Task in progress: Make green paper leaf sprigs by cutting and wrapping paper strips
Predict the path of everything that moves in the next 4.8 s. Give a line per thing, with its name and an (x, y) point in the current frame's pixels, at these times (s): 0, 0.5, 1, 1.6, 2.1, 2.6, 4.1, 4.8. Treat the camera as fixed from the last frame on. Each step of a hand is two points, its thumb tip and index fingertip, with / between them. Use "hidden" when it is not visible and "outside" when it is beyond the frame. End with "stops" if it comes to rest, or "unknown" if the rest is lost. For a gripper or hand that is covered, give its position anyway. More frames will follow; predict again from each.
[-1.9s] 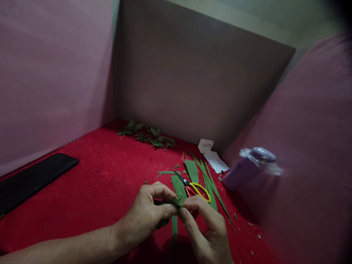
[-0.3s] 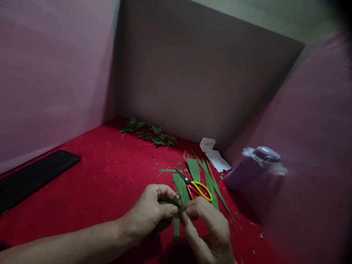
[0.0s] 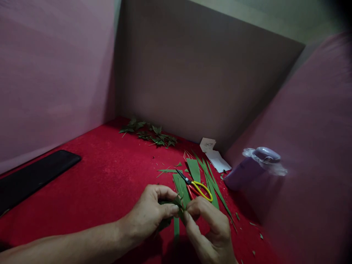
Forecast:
green woven leaf sprig: (171, 206) (170, 204) (171, 203) (175, 224) (175, 220) (176, 218) (167, 227) (167, 226)
left hand: (181, 210)/(180, 204) (182, 209)/(180, 204) (179, 204)/(180, 205) (163, 232)/(178, 248) (168, 224)/(196, 234) (183, 204)/(186, 202) (188, 211)/(181, 210) (188, 207)/(179, 212)
right hand: (188, 213)/(190, 225) (187, 212)/(183, 220) (189, 212)/(184, 217) (195, 235)/(190, 230) (198, 229)/(192, 230) (195, 213)/(197, 226) (187, 214)/(190, 227) (186, 212)/(189, 225)

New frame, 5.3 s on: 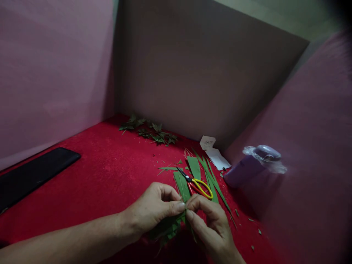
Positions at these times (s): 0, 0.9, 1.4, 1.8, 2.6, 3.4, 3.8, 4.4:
green woven leaf sprig: (170, 224) (173, 219) (171, 212) (169, 204) (172, 215) (172, 212) (172, 211) (177, 211)
left hand: (192, 207)/(182, 210) (191, 207)/(183, 208) (187, 198)/(180, 202) (184, 189)/(178, 193) (185, 206)/(185, 213) (182, 215)/(185, 219) (183, 214)/(183, 220) (183, 215)/(184, 223)
right hand: (190, 211)/(192, 224) (190, 208)/(192, 220) (196, 204)/(193, 200) (188, 202)/(185, 196) (189, 204)/(185, 205) (191, 204)/(186, 208) (190, 204)/(186, 208) (197, 202)/(195, 207)

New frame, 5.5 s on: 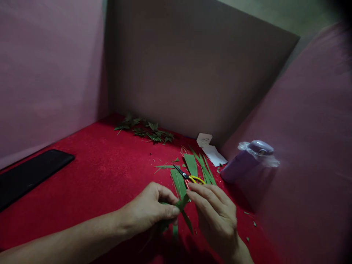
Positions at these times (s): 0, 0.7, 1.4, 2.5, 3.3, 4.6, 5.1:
green woven leaf sprig: (172, 211) (169, 212) (169, 212) (169, 214) (168, 212) (169, 212) (168, 218)
left hand: (184, 214)/(180, 218) (186, 207)/(181, 213) (184, 205)/(182, 207) (185, 197)/(181, 204) (184, 190)/(178, 200) (177, 199)/(178, 205) (179, 201)/(181, 207)
right hand: (197, 198)/(186, 194) (187, 203)/(184, 210) (186, 204)/(181, 199) (185, 198)/(186, 207) (186, 199)/(187, 199) (185, 205)/(185, 193) (186, 203)/(183, 199)

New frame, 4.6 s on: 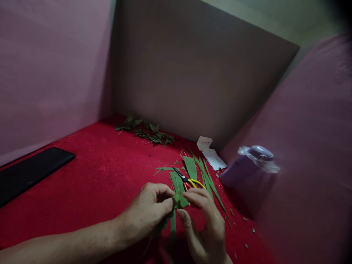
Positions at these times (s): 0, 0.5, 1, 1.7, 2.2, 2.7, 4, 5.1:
green woven leaf sprig: (168, 215) (167, 221) (168, 222) (169, 224) (169, 225) (168, 227) (166, 223) (162, 219)
left hand: (176, 201)/(177, 208) (179, 204)/(180, 210) (177, 203)/(178, 211) (184, 207)/(182, 215) (182, 207)/(182, 216) (180, 208)/(180, 220) (181, 203)/(179, 210) (178, 199)/(174, 206)
right hand: (185, 208)/(184, 196) (186, 206)/(183, 202) (187, 209)/(183, 207) (186, 196)/(187, 202) (185, 198)/(186, 205) (183, 200)/(185, 207) (182, 201)/(183, 205) (182, 210)/(186, 201)

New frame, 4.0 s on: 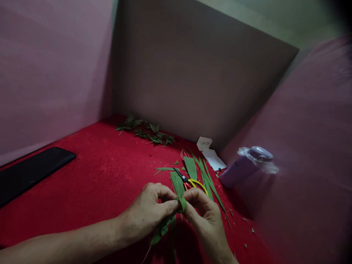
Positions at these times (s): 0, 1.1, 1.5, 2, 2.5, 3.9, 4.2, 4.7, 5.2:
green woven leaf sprig: (167, 222) (163, 218) (163, 222) (163, 224) (166, 225) (165, 233) (166, 233) (168, 228) (170, 227)
left hand: (181, 203)/(179, 209) (178, 199)/(174, 205) (177, 201)/(175, 208) (174, 202)/(175, 210) (174, 205)/(176, 212) (174, 206)/(175, 212) stops
right hand: (182, 201)/(183, 204) (182, 209)/(187, 201) (183, 207)/(182, 203) (184, 206)/(182, 203) (183, 208)/(182, 211) (183, 207)/(180, 202) (184, 207)/(181, 204) (182, 205)/(181, 206) (181, 203)/(182, 207)

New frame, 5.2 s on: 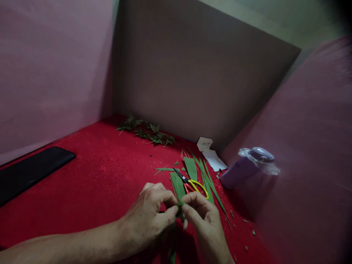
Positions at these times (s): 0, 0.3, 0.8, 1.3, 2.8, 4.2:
green woven leaf sprig: (169, 229) (168, 229) (167, 229) (167, 227) (165, 221) (166, 218)
left hand: (176, 208)/(176, 217) (179, 206)/(179, 218) (181, 205)/(179, 215) (179, 204)/(177, 214) (180, 196)/(176, 202) (181, 199)/(179, 191)

